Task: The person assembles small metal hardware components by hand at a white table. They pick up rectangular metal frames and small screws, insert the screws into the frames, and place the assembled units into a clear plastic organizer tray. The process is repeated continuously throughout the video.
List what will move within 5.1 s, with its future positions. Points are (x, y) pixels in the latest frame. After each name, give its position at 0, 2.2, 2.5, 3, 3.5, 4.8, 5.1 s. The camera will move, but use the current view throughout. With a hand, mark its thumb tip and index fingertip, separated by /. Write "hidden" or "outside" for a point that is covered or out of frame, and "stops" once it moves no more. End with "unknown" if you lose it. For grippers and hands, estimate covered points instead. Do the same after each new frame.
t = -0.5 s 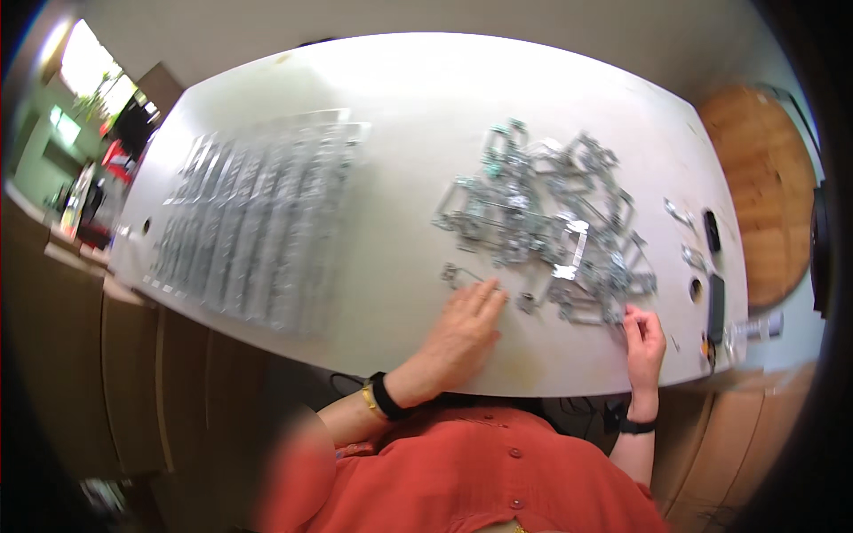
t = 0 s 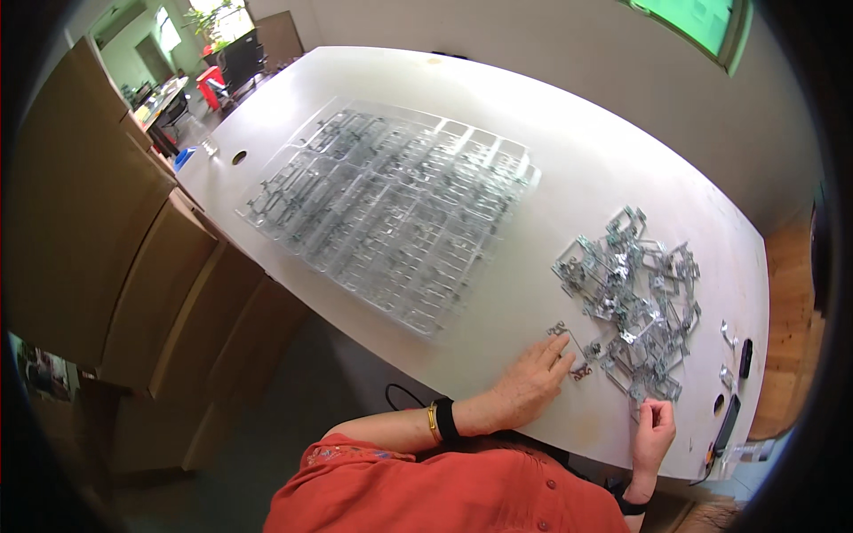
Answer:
rectangular metal frame: (569, 350) (569, 350) (569, 350) (569, 350) (566, 355) (536, 375) (535, 372)
small screw: hidden (578, 374) (590, 385) (571, 373) hidden (565, 392) (560, 388)
left hand: (552, 388)/(571, 352) (529, 380)/(541, 345) (530, 383)/(544, 347) (540, 388)/(556, 354) (536, 388)/(555, 365) (511, 364)/(501, 364) (509, 367)/(506, 348)
right hand: (645, 408)/(645, 411) (579, 380)/(586, 383) (592, 390)/(598, 389) (566, 378)/(573, 380) (567, 372)/(575, 372) (570, 395)/(573, 388) (564, 394)/(567, 387)

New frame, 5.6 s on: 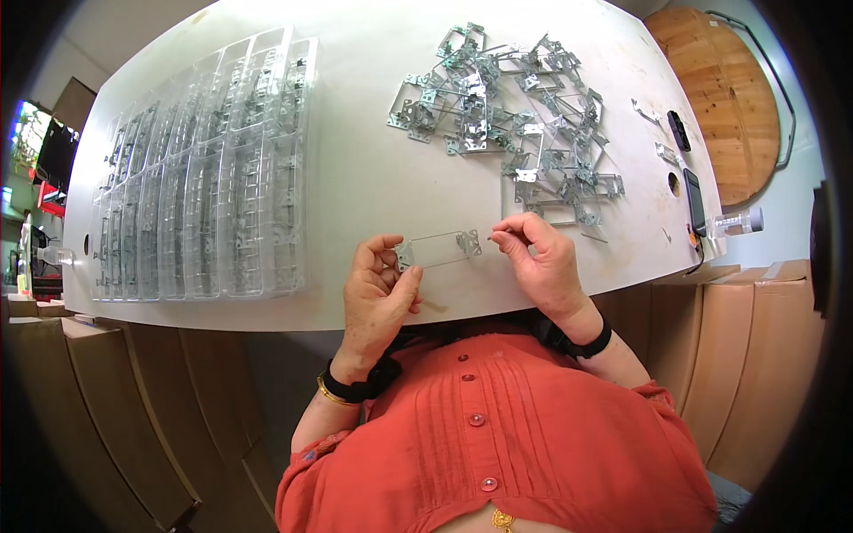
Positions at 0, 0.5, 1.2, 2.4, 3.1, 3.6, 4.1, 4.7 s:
small screw: (489, 239) (479, 234) (478, 232) (478, 244) (480, 246) (474, 252) (476, 250) hidden
right hand: (498, 237)/(502, 231) (483, 230)/(491, 226) (486, 230)/(491, 225) (489, 244)/(491, 239) (489, 248)/(490, 240) (489, 252)/(490, 245) (489, 250)/(494, 247) (477, 268)/(487, 262)

